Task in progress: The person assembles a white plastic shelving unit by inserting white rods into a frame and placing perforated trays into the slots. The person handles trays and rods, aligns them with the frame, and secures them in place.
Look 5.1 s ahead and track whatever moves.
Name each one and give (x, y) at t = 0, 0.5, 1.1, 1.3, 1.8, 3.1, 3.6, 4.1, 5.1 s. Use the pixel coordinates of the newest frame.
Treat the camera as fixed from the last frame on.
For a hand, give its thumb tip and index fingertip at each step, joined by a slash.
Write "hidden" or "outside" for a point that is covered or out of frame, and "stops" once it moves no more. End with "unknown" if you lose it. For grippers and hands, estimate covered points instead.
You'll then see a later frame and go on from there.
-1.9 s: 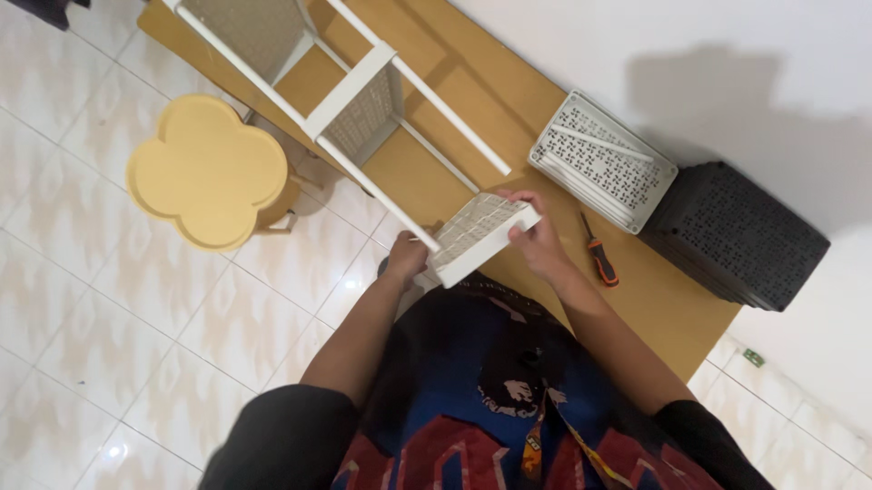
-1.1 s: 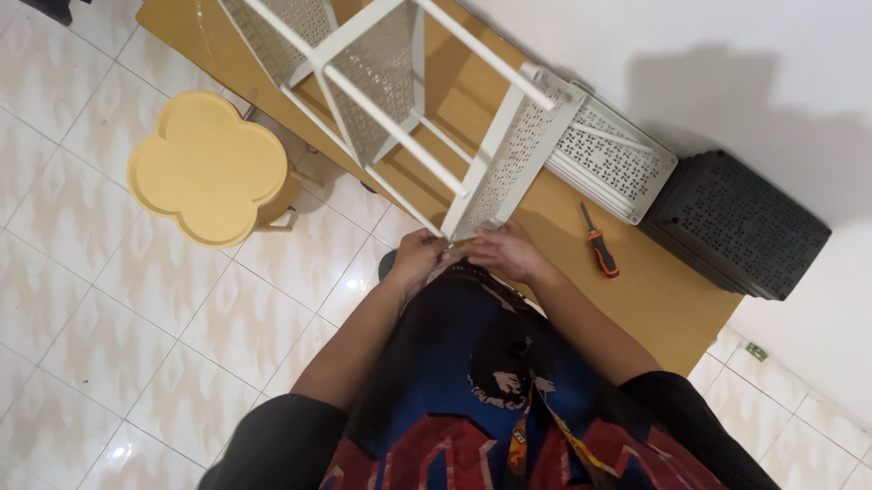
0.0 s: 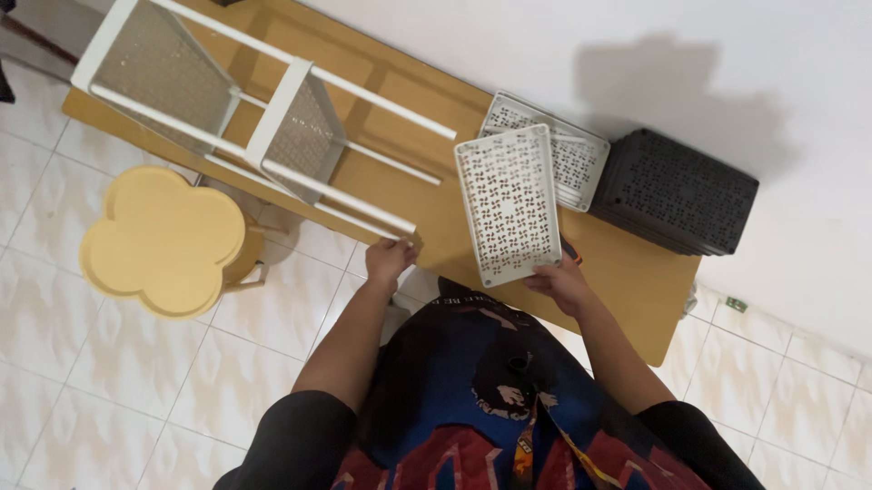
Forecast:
white plastic shelf frame: (266, 125) (272, 116) (272, 116) (272, 116) (272, 116) (272, 116) (272, 116) (272, 116) (248, 130)
white perforated tray: (508, 206) (507, 209) (501, 211) (514, 200) (527, 172) (539, 166) (541, 156) (546, 155) (524, 159)
white plastic rod: (341, 197) (346, 204) (346, 204) (346, 204) (346, 204) (346, 204) (346, 204) (346, 204) (328, 213)
left hand: (404, 240)/(407, 242) (417, 253)/(415, 256) (431, 235)/(434, 229) (440, 219)/(441, 215) (443, 240)/(430, 224) (417, 269)/(414, 260) (417, 272)/(412, 264) (417, 271)/(413, 263) (345, 208)/(349, 208)
right hand: (536, 268)/(534, 251) (553, 264)/(548, 248) (540, 252)/(538, 250) (531, 245)/(514, 248) (523, 214)/(511, 210) (529, 206)/(526, 201) (541, 192)/(531, 188) (551, 193)/(535, 186) (396, 241)/(389, 224)

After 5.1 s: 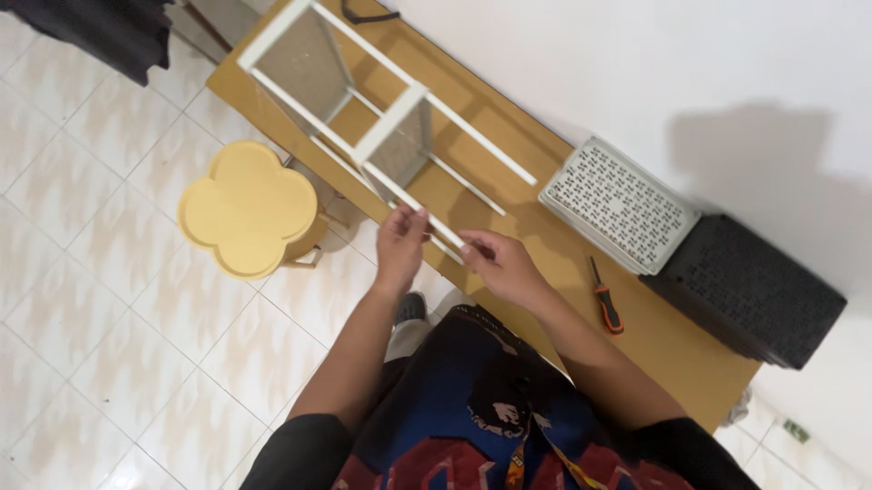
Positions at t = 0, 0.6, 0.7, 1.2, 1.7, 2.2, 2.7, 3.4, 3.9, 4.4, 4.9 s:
white plastic shelf frame: (371, 125) (396, 158) (396, 154) (405, 158) (404, 155) (407, 153) (407, 148) (414, 145) (409, 148) stops
white plastic rod: (420, 211) (465, 241) (466, 241) (482, 252) (475, 253) (474, 256) (473, 247) (471, 256) (473, 244) (481, 260) (488, 275)
white plastic rod: (467, 185) (493, 203) (494, 203) (500, 208) (499, 207) (501, 213) (503, 209) (510, 211) (504, 210) stops
white plastic rod: (481, 139) (521, 166) (522, 167) (532, 174) (529, 178) (530, 182) (533, 176) (541, 183) (536, 182) stops
left hand: (424, 213)/(427, 213) (419, 190)/(418, 190) (423, 166)/(420, 167) (439, 165)/(434, 179) (437, 164)/(433, 179) (440, 164)/(434, 182) (439, 162)/(438, 173) (459, 178)/(446, 178) stops
right hand: (463, 253)/(460, 237) (488, 262)/(484, 255) (486, 261)/(483, 252) (470, 241)/(482, 263) (465, 243)/(482, 260) (465, 245)/(483, 263) (454, 234)/(461, 239) (440, 224)/(448, 229) (433, 217)/(427, 220) (445, 221)/(453, 217) (445, 219)/(446, 223)

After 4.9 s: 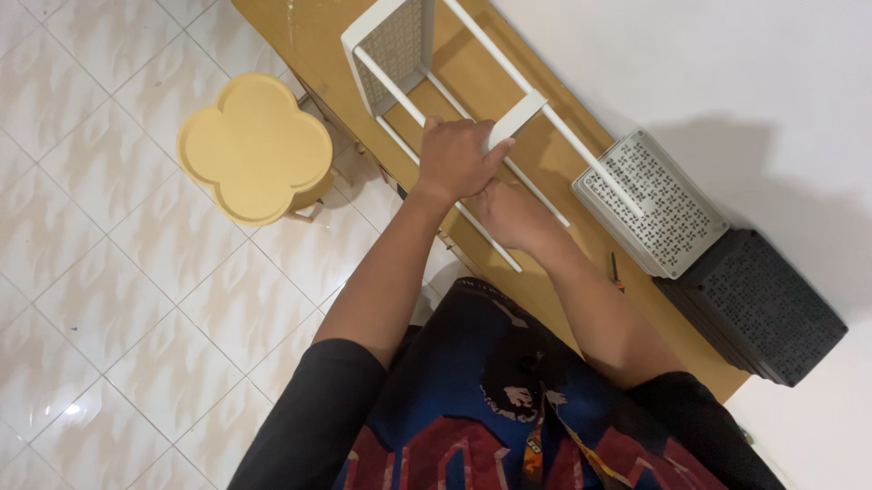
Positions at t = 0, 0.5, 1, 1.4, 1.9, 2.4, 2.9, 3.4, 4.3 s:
white plastic shelf frame: (456, 102) (461, 100) (464, 110) (468, 110) (465, 111) (449, 110) (447, 116) (450, 138) (461, 153)
white plastic rod: (523, 256) (527, 272) (605, 250) (647, 231) (649, 223) (652, 214) stops
white plastic rod: (537, 192) (542, 193) (555, 192) (564, 196) (571, 194) (551, 179) (620, 147) (607, 123) (613, 138)
white plastic rod: (593, 161) (594, 167) (591, 166) (586, 171) (581, 181) (562, 182) (510, 140) (436, 235) (510, 291)
left hand: (510, 145)/(490, 144) (512, 144)/(496, 140) (511, 146)/(498, 135) (504, 156)/(498, 135) (498, 162)/(490, 143) (482, 169)/(477, 149) (424, 152)/(421, 145) (419, 217)/(411, 205) (466, 264)/(450, 249)
right hand: (477, 191)/(474, 196) (487, 243)/(491, 257) (596, 246)/(595, 227) (627, 225)/(623, 213) (608, 196)/(603, 192) (569, 199)/(552, 205) (598, 216)/(576, 220) (710, 152)/(656, 155) (628, 147)/(630, 163)

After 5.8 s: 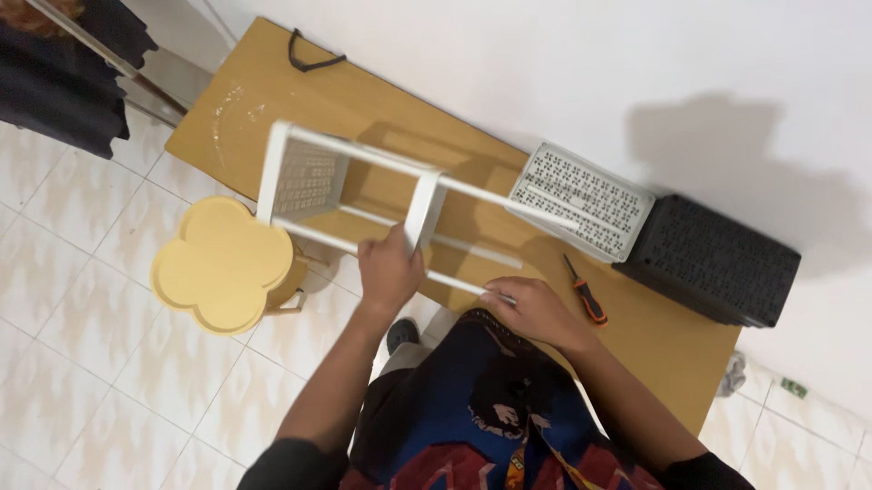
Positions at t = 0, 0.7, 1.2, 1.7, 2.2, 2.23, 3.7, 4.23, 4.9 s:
white plastic shelf frame: (375, 197) (354, 181) (376, 179) (373, 179) (370, 178) (371, 179) (363, 169) (374, 158) (378, 155)
white plastic rod: hidden hidden hidden hidden hidden hidden (441, 279) (445, 243) (452, 240)
left hand: (418, 247)/(408, 230) (384, 254)/(371, 243) (376, 262)/(360, 244) (406, 239)/(392, 216) (405, 235)/(393, 214) (406, 235)/(393, 214) (394, 212)/(387, 196) (409, 184)/(402, 173) (416, 184)/(410, 177)
right hand: (487, 300)/(487, 292) (437, 294)/(436, 279) (441, 288)/(441, 296) (434, 287)/(450, 304) (433, 282)/(445, 305) (433, 282)/(444, 303) (474, 216)/(486, 199) (449, 243)/(453, 244) (452, 240)/(455, 251)

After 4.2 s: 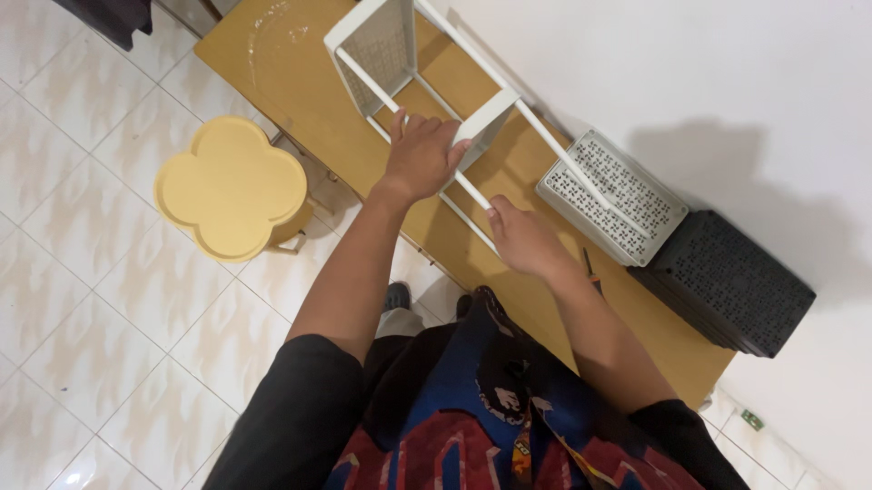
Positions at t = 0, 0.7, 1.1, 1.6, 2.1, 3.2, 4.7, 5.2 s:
white plastic shelf frame: (436, 106) (440, 104) (436, 101) (437, 101) (435, 98) (393, 162) (449, 131) (440, 145)
white plastic rod: (490, 211) (498, 210) (498, 241) (587, 215) (587, 210) (607, 217) stops
white plastic rod: hidden hidden hidden hidden hidden hidden (621, 160) (595, 194)
left hand: (466, 143)/(459, 129) (472, 145)/(464, 136) (472, 142)/(464, 129) (470, 142)/(463, 129) (468, 143)/(460, 129) (406, 245)/(399, 234) (417, 223)/(408, 205) (441, 185)/(431, 174)
right hand: (492, 212)/(493, 215) (496, 210)/(493, 222) (501, 234)/(496, 254) (596, 241)/(600, 224) (613, 231)/(605, 217) (513, 227)/(501, 230) (468, 210)/(467, 203) (459, 235)/(457, 229)

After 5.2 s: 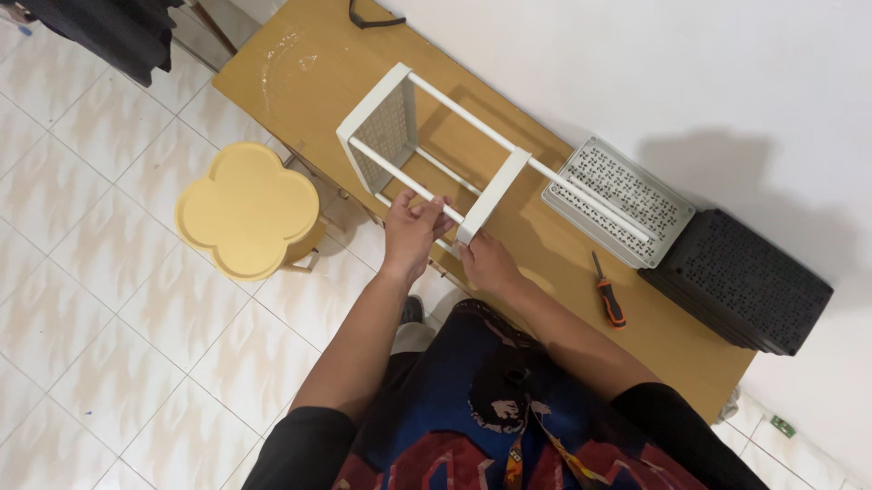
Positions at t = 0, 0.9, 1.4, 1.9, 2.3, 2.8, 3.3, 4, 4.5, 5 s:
white plastic rod: (591, 200) (588, 215) (587, 212) (583, 209) (568, 208) (571, 219) (566, 212) (564, 228) (560, 222) (577, 249)
left hand: (437, 199)/(428, 190) (442, 212)/(435, 205) (474, 251)/(446, 203) (469, 243)/(440, 220) (509, 197)/(500, 160) (507, 187)/(523, 171) (503, 186)/(520, 170) stops
right hand: (461, 247)/(459, 241) (459, 253)/(459, 241) (478, 219)/(470, 238) (473, 225)/(475, 238) (538, 186)/(543, 191) (530, 191)/(542, 206) (523, 185)/(533, 206) (526, 182)/(542, 209) (521, 189)/(529, 208) (567, 236)/(557, 234)

